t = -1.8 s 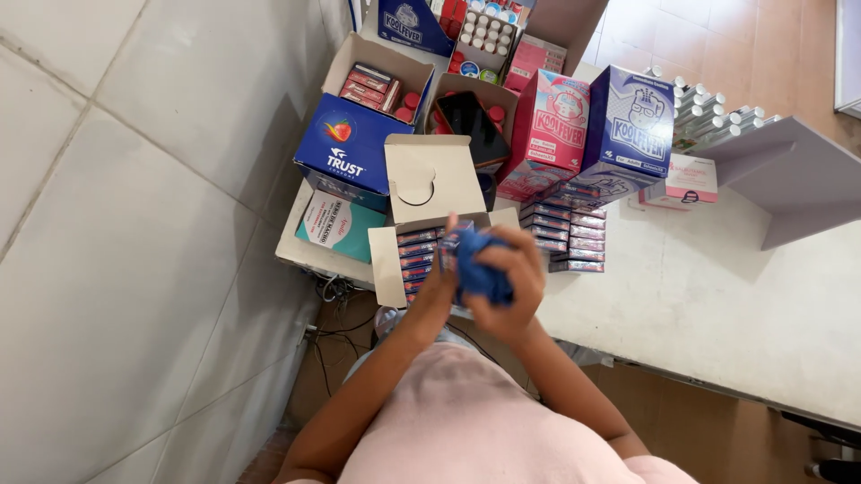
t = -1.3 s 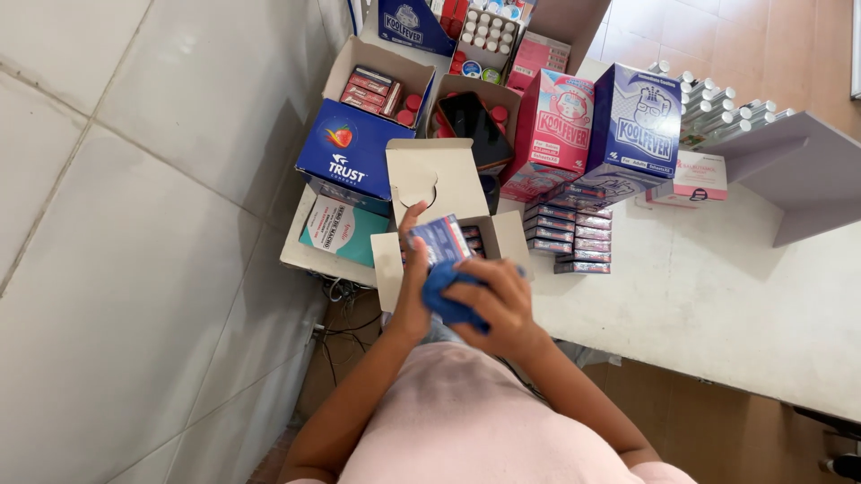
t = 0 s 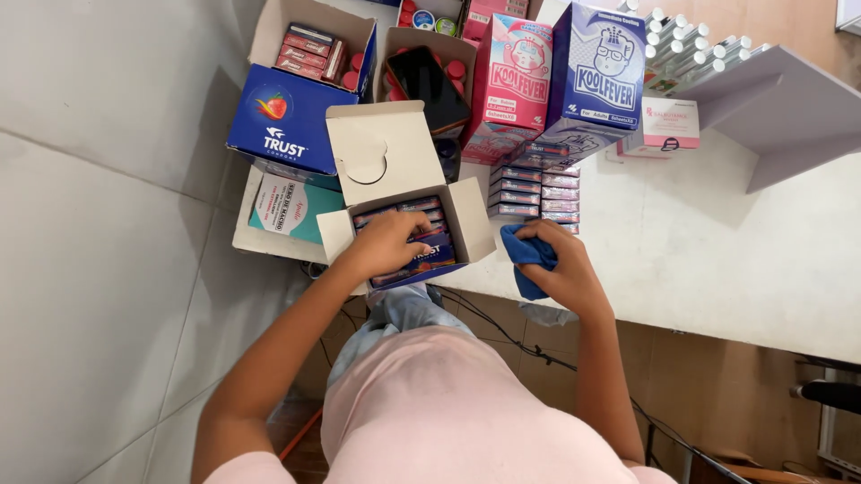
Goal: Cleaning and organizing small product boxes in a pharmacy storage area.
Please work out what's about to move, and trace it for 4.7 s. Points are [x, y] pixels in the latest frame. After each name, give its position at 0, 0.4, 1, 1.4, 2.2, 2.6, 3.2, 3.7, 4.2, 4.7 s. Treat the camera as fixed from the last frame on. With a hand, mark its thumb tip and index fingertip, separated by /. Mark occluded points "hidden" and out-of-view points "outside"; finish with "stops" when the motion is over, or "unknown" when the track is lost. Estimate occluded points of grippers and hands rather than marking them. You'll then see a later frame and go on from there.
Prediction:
blue cleaning cloth: [529, 258] [525, 255] [519, 290] [507, 288] [500, 287] [506, 287] [567, 276] [535, 216] [504, 230] [528, 249]
small blue Trust pack: [425, 250] [450, 260] [457, 260] [445, 247] [450, 275] [462, 275] hidden hidden hidden hidden
small blue Trust pack: hidden hidden hidden hidden hidden hidden hidden [494, 218] [460, 238] [482, 243]
left hand: [430, 252]/[427, 231] [452, 265]/[442, 244] [449, 275]/[447, 253] [447, 258]/[433, 240] [462, 285]/[444, 254] [448, 277]/[452, 258] [530, 170]/[541, 150] [494, 231]/[499, 206] [463, 255]/[458, 235] [482, 233]/[474, 229]
right hand: [525, 266]/[520, 236] [519, 262]/[519, 233] [516, 305]/[504, 267] [508, 300]/[500, 265] [499, 300]/[491, 266] [503, 298]/[501, 267] [563, 279]/[568, 252] [540, 225]/[544, 188] [501, 248]/[496, 223] [518, 246]/[532, 233]

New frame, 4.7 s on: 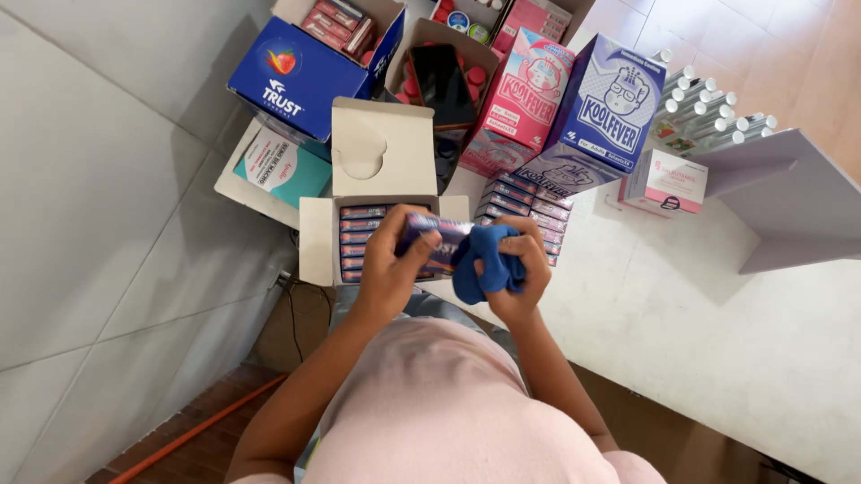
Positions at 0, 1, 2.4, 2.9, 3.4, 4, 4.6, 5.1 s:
blue cleaning cloth: [484, 262] [467, 250] [495, 251] [479, 237] [489, 244] [532, 249] [532, 273] [556, 287]
small blue Trust pack: [437, 243] [436, 243] [441, 232] [443, 253] [429, 254] [409, 224] [425, 202] [418, 205]
left hand: [437, 233]/[434, 228] [447, 268]/[438, 225] [427, 243]/[423, 201] [425, 257]/[443, 213] [425, 288]/[431, 238] [400, 240]/[403, 224] [416, 216]/[411, 201] [512, 232]/[510, 224]
right hand: [475, 257]/[491, 247] [454, 256]/[472, 241] [471, 247]/[496, 227] [464, 227]/[482, 214] [471, 235]/[502, 224] [524, 244]/[536, 234] [524, 269]/[536, 259] [551, 282]/[564, 272]

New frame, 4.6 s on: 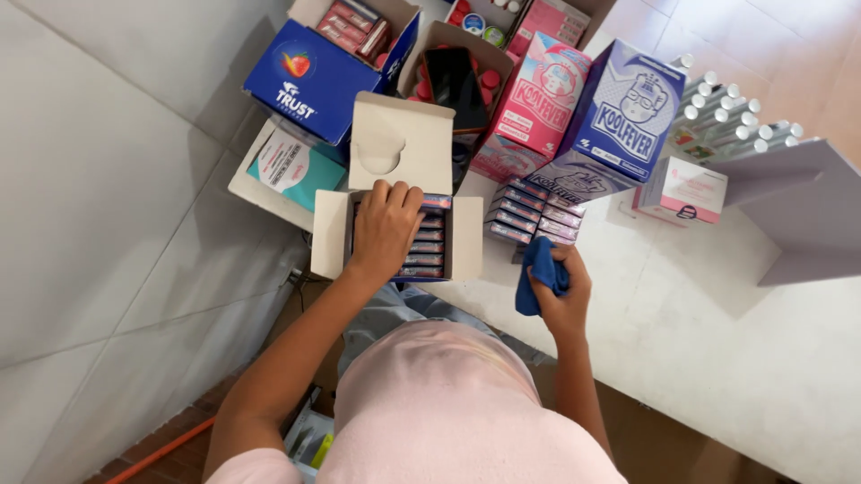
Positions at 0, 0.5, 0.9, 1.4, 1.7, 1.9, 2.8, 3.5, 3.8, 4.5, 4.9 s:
blue cleaning cloth: [538, 274] [562, 289] [577, 285] [504, 285] [540, 274] [502, 294] [487, 262] [574, 249] [540, 263] [547, 273] [530, 241]
small blue Trust pack: hidden hidden [523, 241] [493, 241] [479, 258] [458, 237] [448, 231] [491, 261] [473, 238] [481, 249] [489, 233]
left hand: [420, 217]/[415, 201] [518, 233]/[516, 225] [520, 253]/[532, 237] [484, 275]/[461, 210] [482, 254]/[472, 198] [456, 222]/[455, 183] [437, 248]/[451, 197] [476, 251]/[475, 227] [465, 244]/[460, 212] [478, 268]/[476, 245] [484, 271]/[475, 236]
right hand: [529, 271]/[541, 261] [557, 284]/[571, 274] [570, 278]/[586, 274] [494, 299]/[500, 277] [533, 261]/[554, 259] [493, 281]/[514, 279] [479, 266]/[492, 257] [581, 234]/[596, 244] [519, 253]/[540, 254] [547, 264]/[570, 266] [526, 241]/[545, 228]

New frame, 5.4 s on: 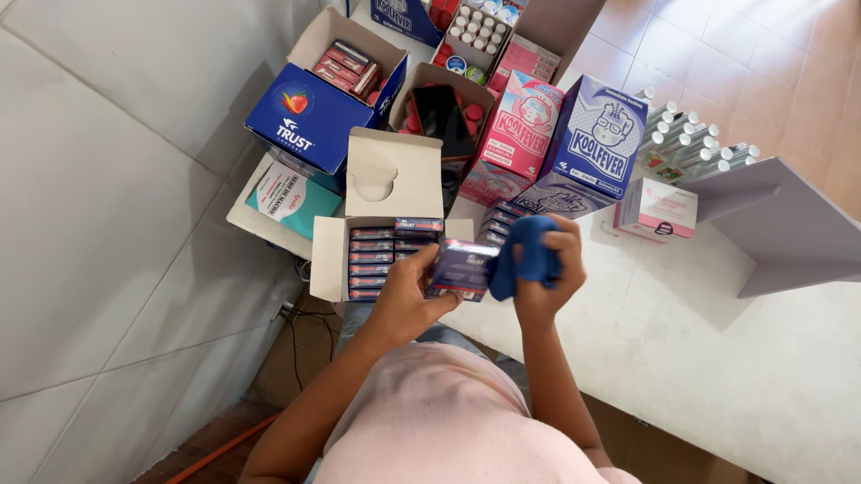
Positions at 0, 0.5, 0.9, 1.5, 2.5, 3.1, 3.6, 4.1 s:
blue cleaning cloth: [525, 255] [489, 290] [468, 314] [516, 289] [564, 305] [567, 280] [498, 271] [478, 286]
small blue Trust pack: [461, 270] [465, 287] [458, 267] [421, 249] [419, 238] stops
small blue Trust pack: hidden hidden hidden hidden hidden [521, 263] [463, 259] [460, 246]
left hand: [461, 294]/[457, 273] [466, 288]/[453, 256] [466, 289]/[458, 255] [412, 262]/[416, 241] [514, 245]/[512, 239] [522, 286]/[516, 253] [452, 279]/[465, 258] [457, 287]/[472, 219]
right hand: [508, 252]/[522, 242] [471, 287]/[477, 272] [463, 301]/[486, 297] [514, 283]/[523, 273] [560, 301]/[575, 283] [565, 272]/[583, 259] [494, 265]/[507, 249] [479, 270]/[500, 258]

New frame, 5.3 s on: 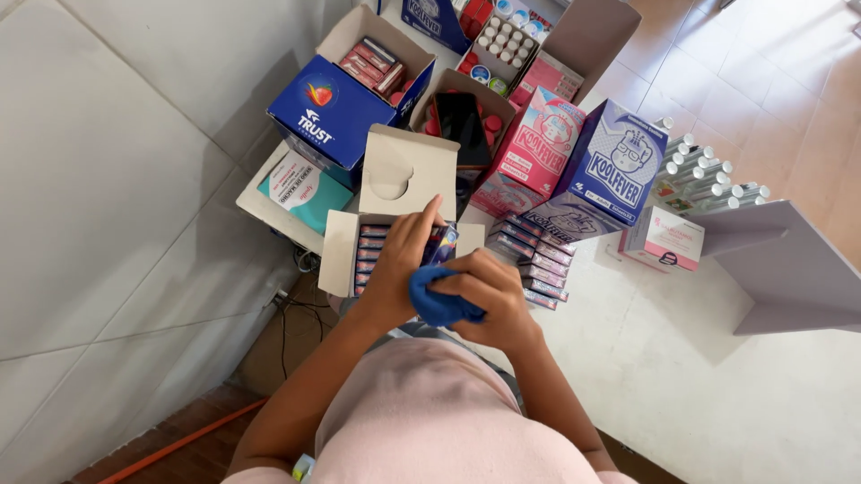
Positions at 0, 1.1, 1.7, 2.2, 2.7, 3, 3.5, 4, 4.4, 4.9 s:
blue cleaning cloth: [443, 296] [527, 285] [515, 284] [545, 273] [524, 274] [496, 287] [458, 301] [451, 313] [461, 310] [499, 275]
small blue Trust pack: [440, 246] [463, 276] [447, 274] [466, 272] [460, 269] [452, 288] [437, 262] [439, 255] [422, 246] [444, 273]
left hand: [452, 276]/[438, 201] [457, 271]/[444, 260] [465, 282]/[455, 256] [477, 268]/[471, 221] [463, 260]/[445, 224] [442, 265]/[464, 246] [425, 256]/[440, 216] [408, 251]/[445, 225] [410, 242]/[433, 237] [467, 292]/[453, 261]
right hand: [451, 305]/[446, 279] [509, 265]/[526, 254] [503, 256]/[517, 247] [543, 248]/[559, 243] [524, 247]/[541, 251] [488, 266]/[508, 262] [448, 279]/[462, 273] [443, 297]/[452, 285] [467, 286]/[481, 280] [504, 253]/[518, 249]

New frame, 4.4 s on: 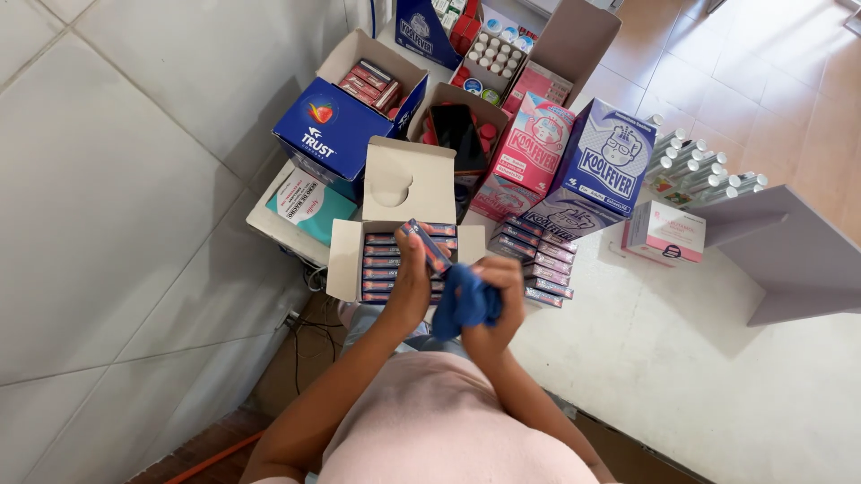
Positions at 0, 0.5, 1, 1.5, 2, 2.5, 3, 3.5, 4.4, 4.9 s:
blue cleaning cloth: [465, 301] [500, 266] [495, 265] [503, 281] [498, 285] [527, 286] [520, 296] [502, 327] [544, 346] [548, 358]
small blue Trust pack: [426, 247] [448, 270] [459, 262] [449, 261] [435, 245] [436, 258] [433, 253] stops
left hand: [414, 242]/[436, 238] [470, 283]/[455, 256] [472, 266]/[464, 247] [446, 258]/[441, 242] [431, 241]/[431, 226] [435, 268]/[437, 248] [430, 264]/[406, 234] [401, 234]/[403, 227] [526, 242]/[530, 226] [521, 231]/[524, 227]
right hand: [470, 278]/[483, 271] [504, 244]/[517, 240] [494, 244]/[508, 237] [500, 253]/[511, 248] [487, 266]/[492, 257] [522, 266]/[525, 259] [514, 277]/[518, 271] [494, 313]/[500, 272] [540, 326]/[542, 300] [547, 339]/[547, 320]

